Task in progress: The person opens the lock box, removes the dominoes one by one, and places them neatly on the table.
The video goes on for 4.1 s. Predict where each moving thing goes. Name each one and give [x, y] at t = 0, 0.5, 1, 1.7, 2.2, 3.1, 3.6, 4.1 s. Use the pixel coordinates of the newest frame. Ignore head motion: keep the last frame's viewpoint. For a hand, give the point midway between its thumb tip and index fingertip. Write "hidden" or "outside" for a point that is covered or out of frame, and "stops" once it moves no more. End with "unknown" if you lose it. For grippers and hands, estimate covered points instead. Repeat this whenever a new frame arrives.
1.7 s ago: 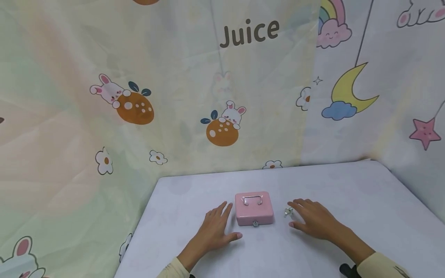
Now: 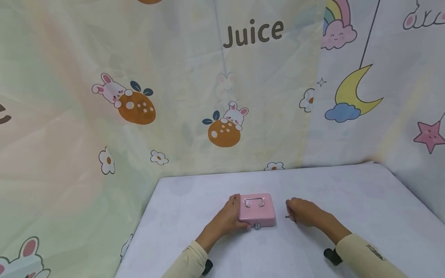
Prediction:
small silver keys on a ring: [289, 216] [290, 217] [290, 224] [271, 234] [262, 236] [259, 235] stops
right hand: [293, 218] [295, 222] [294, 227] [276, 239] [265, 238] stops

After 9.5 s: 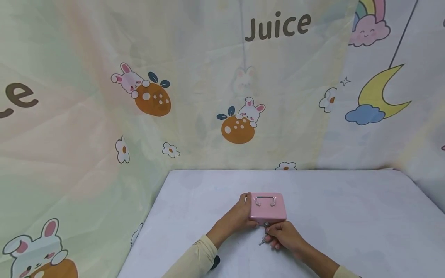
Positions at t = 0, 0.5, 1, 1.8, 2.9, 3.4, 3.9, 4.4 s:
right hand: [268, 236] [268, 235] [268, 235] [268, 237] [279, 240] [285, 229] [294, 217] [289, 213]

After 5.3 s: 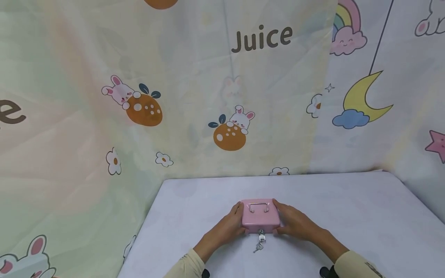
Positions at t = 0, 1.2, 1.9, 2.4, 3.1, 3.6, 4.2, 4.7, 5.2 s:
left hand: [248, 217] [247, 215] [247, 213] [247, 212] [246, 205] [246, 201] [246, 195] [245, 190] [245, 188]
right hand: [276, 217] [277, 216] [277, 214] [278, 213] [278, 206] [277, 202] [274, 197] stops

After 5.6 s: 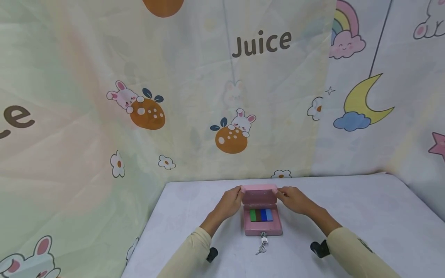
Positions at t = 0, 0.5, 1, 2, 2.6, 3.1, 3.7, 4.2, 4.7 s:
left hand: [247, 190] [246, 189] [245, 190] [245, 206] [250, 217] [259, 220] stops
right hand: [275, 195] [275, 194] [276, 193] [281, 204] [270, 213] [261, 217] [256, 220] stops

